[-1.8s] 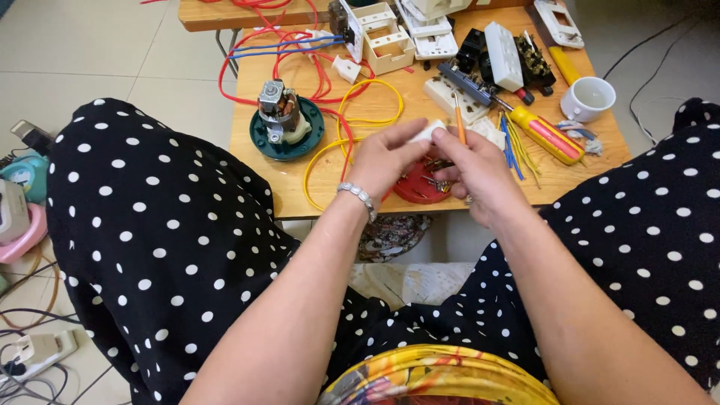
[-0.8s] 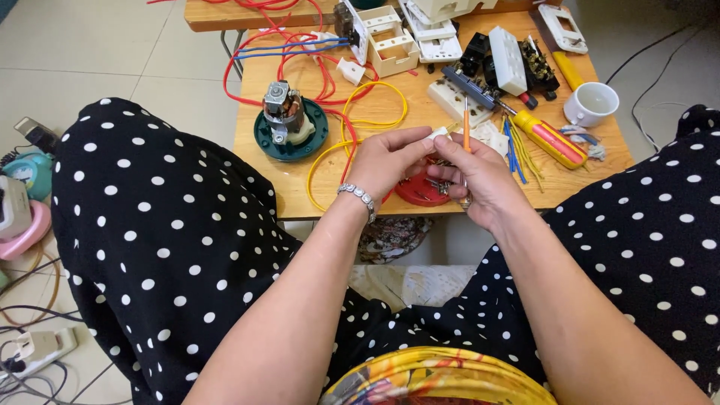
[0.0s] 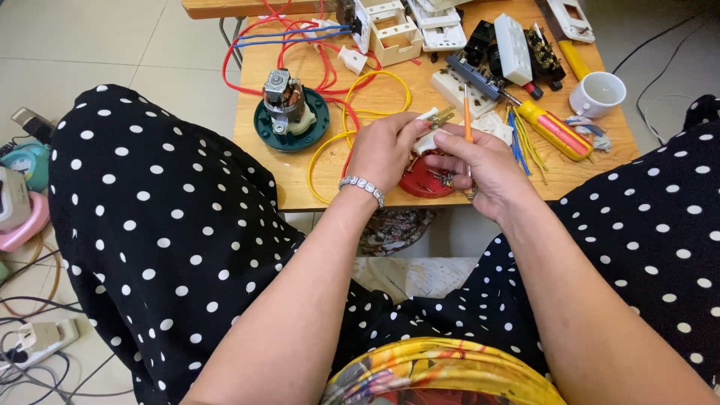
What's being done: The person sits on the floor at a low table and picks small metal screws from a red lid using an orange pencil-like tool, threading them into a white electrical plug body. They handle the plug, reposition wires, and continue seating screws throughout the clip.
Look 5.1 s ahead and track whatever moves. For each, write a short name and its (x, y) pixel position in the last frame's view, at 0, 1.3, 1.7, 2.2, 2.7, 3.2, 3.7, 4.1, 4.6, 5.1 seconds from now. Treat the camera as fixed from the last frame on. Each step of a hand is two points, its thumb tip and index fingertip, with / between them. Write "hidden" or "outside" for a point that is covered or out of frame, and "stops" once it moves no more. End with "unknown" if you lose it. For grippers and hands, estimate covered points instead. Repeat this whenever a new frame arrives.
small orange screwdriver: (468, 124) (528, 116) (500, 104) (475, 94) (487, 93) (507, 88) (484, 89) (464, 104) (474, 99) (472, 100)
flat white plug cover: (426, 143) (486, 141) (473, 133) (468, 132) (463, 130) (481, 134) (493, 132) (507, 130) stops
white plug body shell: (428, 119) (411, 121) (412, 119) (413, 117) (414, 115) (413, 114) (417, 114) (427, 110) (432, 114) (427, 116)
red cable with brass plug pins: (433, 121) (411, 126) (413, 125) (414, 122) (415, 120) (414, 119) (417, 118) (425, 118) (429, 122) (422, 129)
long black and grey switch block: (474, 77) (474, 77) (474, 77) (456, 63) (456, 66) stops
left hand: (420, 123)/(426, 119) (405, 121)/(407, 123) (407, 120)/(409, 124) (407, 121)/(410, 124) (407, 120)/(409, 122) (408, 117)/(408, 121) (409, 117)/(411, 122) (419, 117)/(410, 121) (419, 121)/(420, 124) (414, 118)/(414, 125)
right hand: (437, 133)/(442, 133) (496, 131)/(505, 115) (477, 125)/(486, 104) (464, 124)/(477, 87) (468, 119)/(470, 100) (486, 117)/(490, 92) (452, 107)/(453, 99) (432, 125)/(439, 118) (446, 103)/(447, 104) (437, 102)/(439, 104)

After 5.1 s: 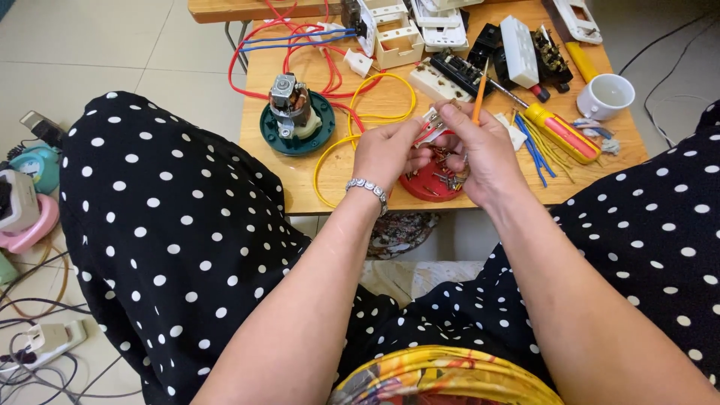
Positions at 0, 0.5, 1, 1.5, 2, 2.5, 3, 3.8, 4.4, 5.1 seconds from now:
small orange screwdriver: (478, 104) (478, 103) (471, 104) (466, 105) (476, 103) (543, 97) (549, 90) (509, 112) (466, 112) (468, 113)
white plug body shell: (432, 120) (432, 112) (427, 111) (426, 113) (437, 124) (499, 113) (484, 105) stops
red cable with brass plug pins: (428, 133) (428, 132) (418, 136) (418, 136) (418, 122) (405, 141) (404, 143) (404, 140) (419, 132) (421, 142)
left hand: (419, 122)/(419, 128) (422, 120)/(419, 121) (417, 113)/(413, 115) (417, 115)/(413, 122) (425, 126)/(419, 127) (414, 122)/(409, 118) (412, 128)/(413, 119) (416, 131)/(402, 128) (431, 135)/(415, 129) (425, 126)/(419, 124)
right hand: (443, 106)/(444, 108) (446, 105)/(448, 108) (436, 109)/(439, 108) (433, 117)/(436, 115) (448, 105)/(445, 112) (515, 104)/(518, 99) (524, 112)/(519, 101) (500, 135)/(494, 126) (441, 132)/(442, 136) (443, 127)/(443, 130)

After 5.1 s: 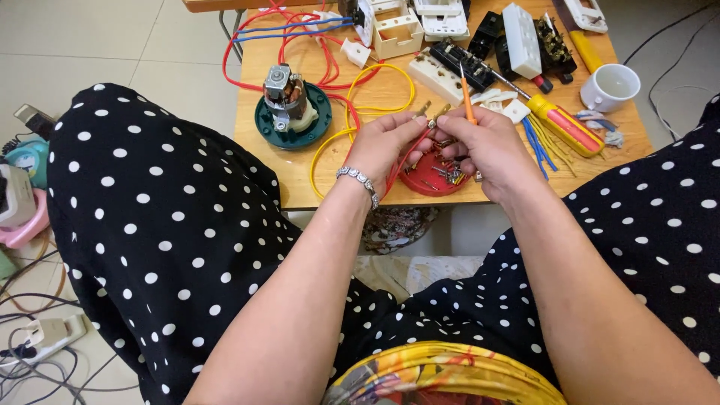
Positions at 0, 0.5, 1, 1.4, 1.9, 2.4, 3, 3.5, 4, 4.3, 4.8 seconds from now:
small orange screwdriver: (468, 105) (465, 106) (469, 104) (464, 110) (443, 160) (437, 159) (432, 153) (435, 157) (433, 158) (433, 159) (435, 154)
red cable with brass plug pins: (421, 135) (421, 133) (416, 147) (427, 128) (407, 122) (410, 127) stops
left hand: (425, 118)/(418, 116) (431, 119)/(414, 116) (437, 125)/(431, 119) (426, 134)/(425, 123) (404, 132)/(408, 118) (409, 137)/(412, 121) (412, 138)/(415, 119) (413, 127)/(415, 119) (413, 134)/(416, 128) stops
right hand: (442, 120)/(443, 122) (442, 123)/(441, 126) (446, 120)/(445, 125) (443, 131)/(443, 135) (441, 175)/(441, 157) (442, 170)/(440, 163) (443, 164)/(436, 159) (441, 159)/(436, 154) (441, 171)/(436, 159) (440, 176)/(433, 162) (448, 169)/(436, 150)

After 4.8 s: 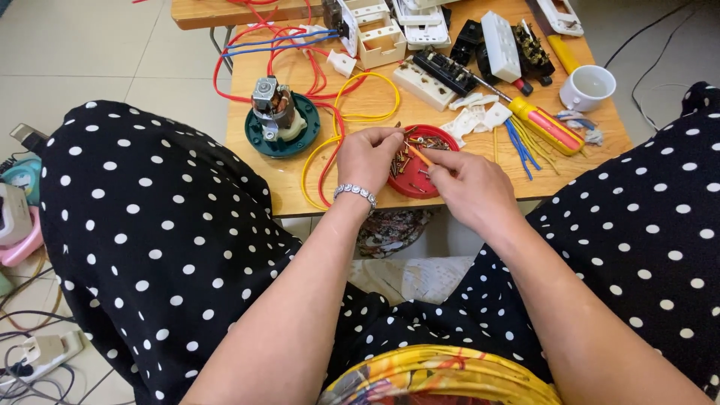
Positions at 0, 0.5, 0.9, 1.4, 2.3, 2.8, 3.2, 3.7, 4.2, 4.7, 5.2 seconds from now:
small orange screwdriver: (423, 159) (426, 159) (424, 157) (426, 157) (425, 157) (427, 157) (439, 164) (439, 164) (433, 165) (463, 136) (467, 143)
red cable with brass plug pins: (402, 135) (402, 135) (404, 134) (401, 133) (402, 132) (403, 134) (405, 136) (405, 136) (404, 135) (431, 145) (434, 148)
left hand: (401, 140)/(404, 136) (400, 141)/(402, 136) (401, 140)/(403, 135) (401, 140)/(404, 134) (400, 141)/(403, 134) (401, 142)/(404, 134) (402, 143)/(405, 137) (403, 143)/(406, 137) (403, 142)/(404, 133) (423, 154)/(425, 144) (425, 155)/(429, 146)
right hand: (436, 174)/(424, 155) (439, 177)/(428, 156) (436, 172)/(426, 161) (440, 174)/(429, 154) (438, 175)/(431, 158) (442, 173)/(432, 157) (440, 179)/(434, 156) (437, 179)/(432, 155) (435, 181)/(431, 157) (449, 147)/(446, 144) (442, 146)/(443, 145)

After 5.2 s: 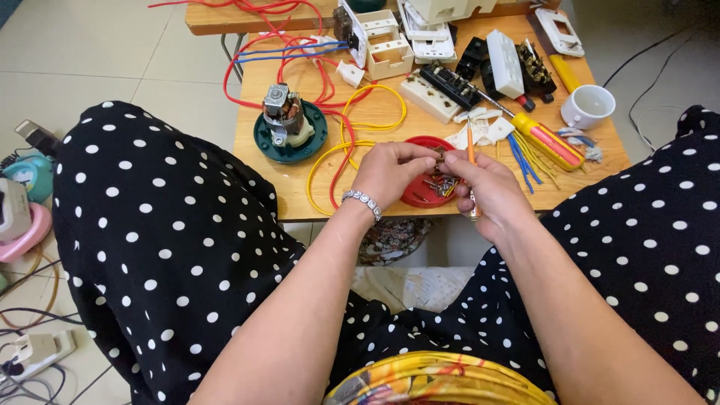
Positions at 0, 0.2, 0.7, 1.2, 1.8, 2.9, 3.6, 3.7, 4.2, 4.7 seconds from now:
small orange screwdriver: (471, 155) (471, 153) (471, 153) (481, 148) (463, 153) (464, 148) (423, 164) stops
red cable with brass plug pins: (439, 159) (439, 160) (438, 161) (423, 155) (401, 148) (416, 154) (378, 135) stops
left hand: (430, 166)/(434, 157) (432, 168)/(436, 155) (430, 171)/(430, 158) (417, 158)/(420, 154) (412, 156)/(409, 143) (430, 169)/(420, 140) (396, 136)/(378, 119) stops
right hand: (447, 157)/(448, 156) (446, 157)/(449, 156) (447, 158)/(450, 157) (457, 153)/(459, 153) (439, 162)/(441, 159) (439, 161)/(440, 154) (431, 182)/(426, 163) (433, 183)/(427, 165) stops

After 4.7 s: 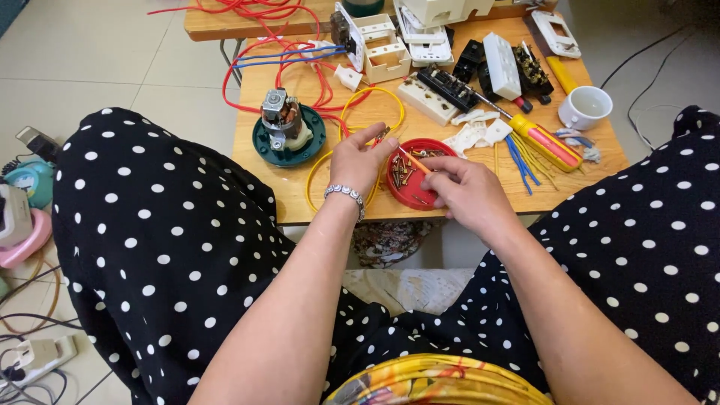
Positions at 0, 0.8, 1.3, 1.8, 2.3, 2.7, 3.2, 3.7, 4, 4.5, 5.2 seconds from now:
red cable with brass plug pins: (378, 139) (385, 140) (387, 138) (388, 137) (388, 137) (389, 137) (390, 138) (391, 140) (393, 140) (396, 141) (397, 145)
left hand: (396, 141)/(381, 125) (398, 141)/(386, 126) (399, 142)/(387, 125) (399, 141)/(386, 123) (398, 141)/(388, 124) (401, 143)/(390, 125) (401, 144)/(390, 126) (403, 145)/(394, 128) (406, 148)/(394, 129) (408, 148)/(398, 129) (413, 154)/(404, 129)
right hand: (432, 181)/(427, 168) (436, 170)/(431, 181) (438, 173)/(431, 185) (440, 171)/(433, 181) (439, 174)/(431, 181) (435, 178)/(433, 180) (435, 179)/(431, 181) (434, 182)/(430, 184) (432, 182)/(430, 185) stops

